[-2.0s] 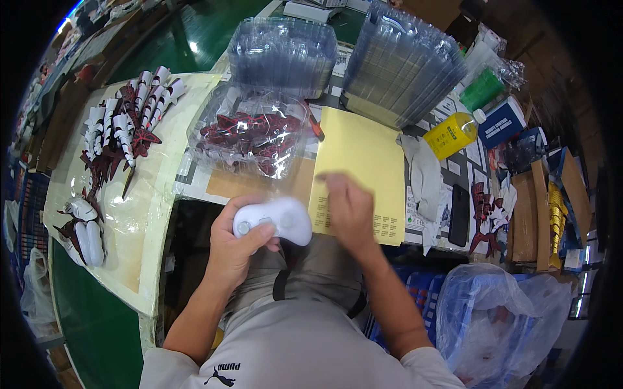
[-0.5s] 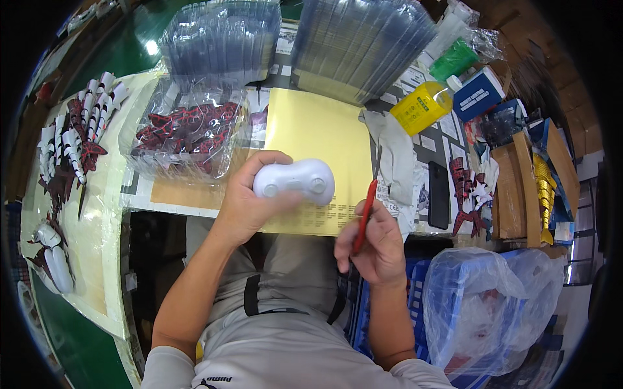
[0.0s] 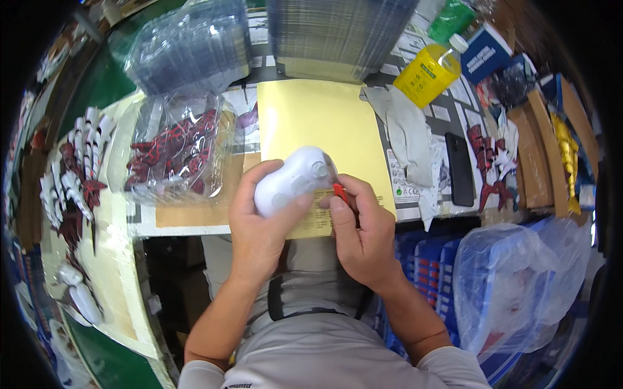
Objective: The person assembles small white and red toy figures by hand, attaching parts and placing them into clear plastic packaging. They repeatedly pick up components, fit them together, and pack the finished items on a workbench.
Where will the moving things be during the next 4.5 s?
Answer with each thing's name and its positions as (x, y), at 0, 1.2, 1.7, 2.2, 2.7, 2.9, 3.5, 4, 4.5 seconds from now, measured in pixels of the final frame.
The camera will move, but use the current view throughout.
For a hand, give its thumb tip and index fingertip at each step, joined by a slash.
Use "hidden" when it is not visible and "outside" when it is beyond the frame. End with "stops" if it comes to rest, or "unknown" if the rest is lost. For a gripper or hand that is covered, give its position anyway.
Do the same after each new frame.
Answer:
white remote controller: (294, 182) hidden (300, 196) stops
red craft knife: (342, 193) (318, 184) (318, 186) (318, 184) (318, 184) (316, 186) (317, 181) stops
right hand: (338, 197)/(333, 180) (316, 196)/(318, 185) (316, 199)/(318, 188) (316, 199)/(318, 186) (316, 201)/(317, 186) (317, 202)/(318, 188) (318, 198)/(319, 185) stops

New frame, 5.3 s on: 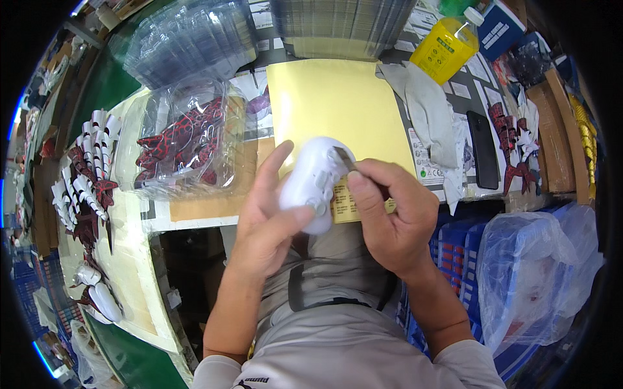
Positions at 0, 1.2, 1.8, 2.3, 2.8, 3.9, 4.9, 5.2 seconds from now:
white remote controller: (314, 183) (306, 172) stops
red craft knife: (355, 171) (343, 181) (315, 182) (311, 181) (310, 181) hidden hidden hidden
left hand: (307, 205)/(291, 148) (289, 183)/(283, 146) (287, 190)/(280, 149) (292, 191)/(283, 151) stops
right hand: (353, 177)/(356, 168) (343, 192)/(344, 184) (326, 194)/(327, 181) (324, 191)/(319, 176) (328, 195)/(320, 175) (331, 196)/(325, 176) (331, 190)/(322, 176) (331, 190)/(322, 177)

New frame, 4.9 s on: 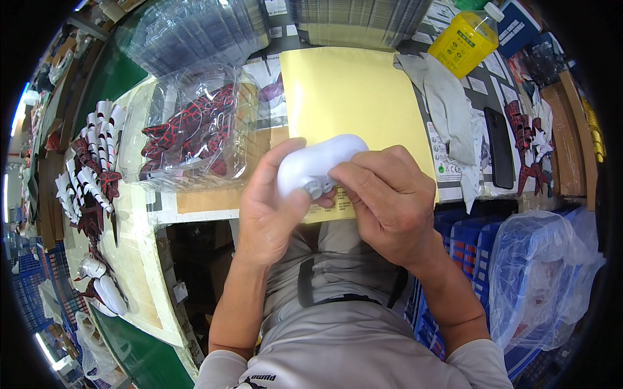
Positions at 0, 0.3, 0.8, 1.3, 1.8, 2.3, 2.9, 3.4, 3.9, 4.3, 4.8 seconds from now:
white remote controller: (319, 164) (320, 165) (320, 165) (320, 165) (322, 164) (354, 202) (354, 210) (348, 213) (325, 202) (281, 203) (251, 242)
red craft knife: hidden hidden hidden hidden (402, 150) (395, 148) (394, 156) (383, 157) (393, 183) (349, 118) (269, 84)
left hand: (308, 188)/(298, 141) (309, 189)/(299, 142) (310, 188)/(298, 141) (308, 188)/(299, 142) (305, 185)/(298, 144) (347, 256)/(350, 219) (347, 254)/(333, 212) (341, 255)/(335, 215) (347, 236)/(315, 180) (296, 232)/(274, 190) (261, 275)/(245, 220)
right hand: (348, 184)/(340, 169) (348, 184)/(340, 169) (348, 184)/(340, 169) (349, 184)/(342, 170) (397, 159)/(393, 145) (398, 151)/(378, 149) (393, 157)/(376, 156) (378, 162)/(372, 152) (351, 155)/(355, 143) (349, 108)/(350, 121) (290, 59)/(295, 57)

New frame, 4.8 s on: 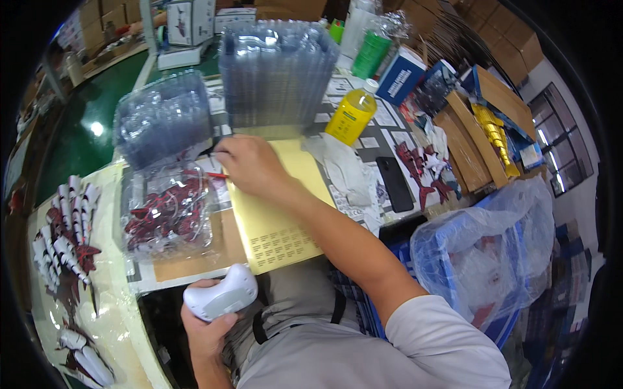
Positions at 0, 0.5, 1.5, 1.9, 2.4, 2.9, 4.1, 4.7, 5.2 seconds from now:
white remote controller: (221, 294) (255, 263) (254, 247) (211, 242) (212, 282) (178, 183) (64, 104) (106, 81) (106, 81)
clear plastic tray with red toy: (167, 212) (167, 212) (167, 212) (167, 212) (167, 212) (167, 212) (62, 139) (113, 86) (113, 86)
white wiping cloth: (344, 167) (344, 172) (289, 238) (252, 261) (365, 153) (353, 172) stops
left hand: (235, 314)/(212, 280) (227, 267)/(235, 237) (197, 232)/(255, 218) (159, 264)/(204, 228) (199, 303)/(194, 240) (171, 174)/(174, 166) (39, 163)/(44, 161) (85, 108)/(74, 125) unknown
right hand: (229, 157)/(232, 155) (372, 210)/(377, 203) (290, 195)/(268, 203) (250, 242)/(241, 243) (394, 99)/(384, 99) (376, 181)/(383, 151) (193, 216)/(188, 200) (271, 193)/(267, 192) (232, 221)/(228, 221)

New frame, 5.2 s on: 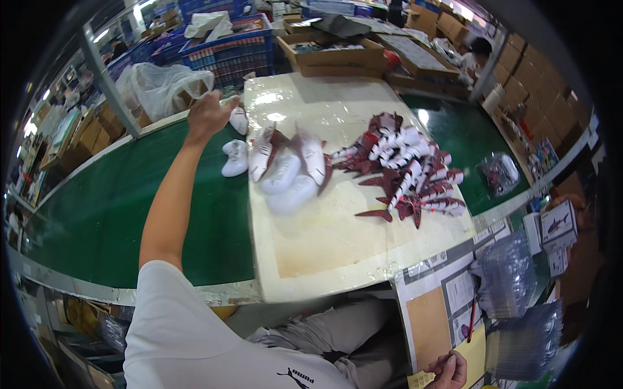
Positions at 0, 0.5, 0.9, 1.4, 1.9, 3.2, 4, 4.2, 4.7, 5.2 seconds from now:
white and red toy shark body: (238, 120) (227, 119) (249, 142) (373, 303) (388, 376) (400, 387) outside outside (421, 235) (424, 239)
white and red toy shark body: (311, 156) (311, 156) (311, 156) (311, 156) (311, 156) (311, 156) (311, 156) (311, 156) (311, 156) (303, 145)
white remote controller: (235, 158) (235, 158) (268, 204) (278, 213) (291, 226) stops
left hand: (239, 98)/(220, 98) (234, 119)/(229, 135) (250, 143)/(257, 146) (334, 311)/(365, 283) (397, 380)/(398, 368) outside/(413, 383) outside/(417, 383) outside/(412, 378) (419, 233)/(436, 200) (292, 128)/(295, 114)
right hand: (451, 357)/(448, 352) (438, 373)/(435, 367) (435, 375)/(430, 370) outside/(432, 363) outside outside outside/(422, 388) (423, 383)/(430, 375) (435, 384)/(430, 383) outside

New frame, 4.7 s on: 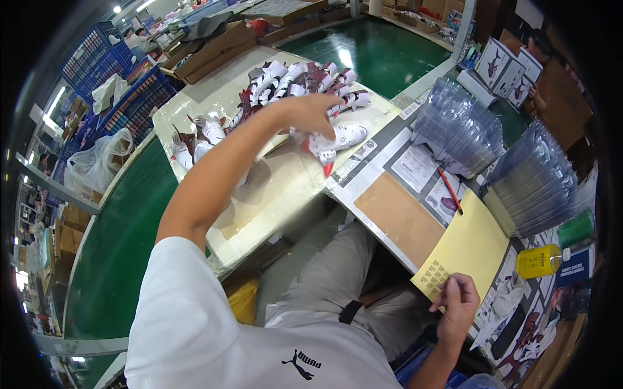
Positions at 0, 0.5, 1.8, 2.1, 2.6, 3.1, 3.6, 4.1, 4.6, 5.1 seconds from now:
white and red toy shark body: (211, 129) (212, 136) (345, 286) (357, 305) (343, 287) (383, 284) (391, 295) (386, 295) (383, 302) (283, 146)
left hand: (332, 140)/(338, 105) (196, 129)/(194, 117) (369, 274)/(351, 260) (365, 306)/(377, 285) (326, 289)/(365, 272) (383, 303)/(390, 267) (394, 319)/(404, 279) (390, 318)/(401, 279) (380, 322)/(400, 284) (282, 144)/(266, 128)
right hand: (452, 279)/(447, 280) (489, 298)/(484, 301) (464, 299)/(465, 297) (465, 299)/(468, 297) (470, 302)/(470, 306) (483, 292)/(479, 294) (423, 286)/(418, 289) (415, 289)/(418, 285) (405, 281)/(404, 262) (443, 283)/(438, 279)

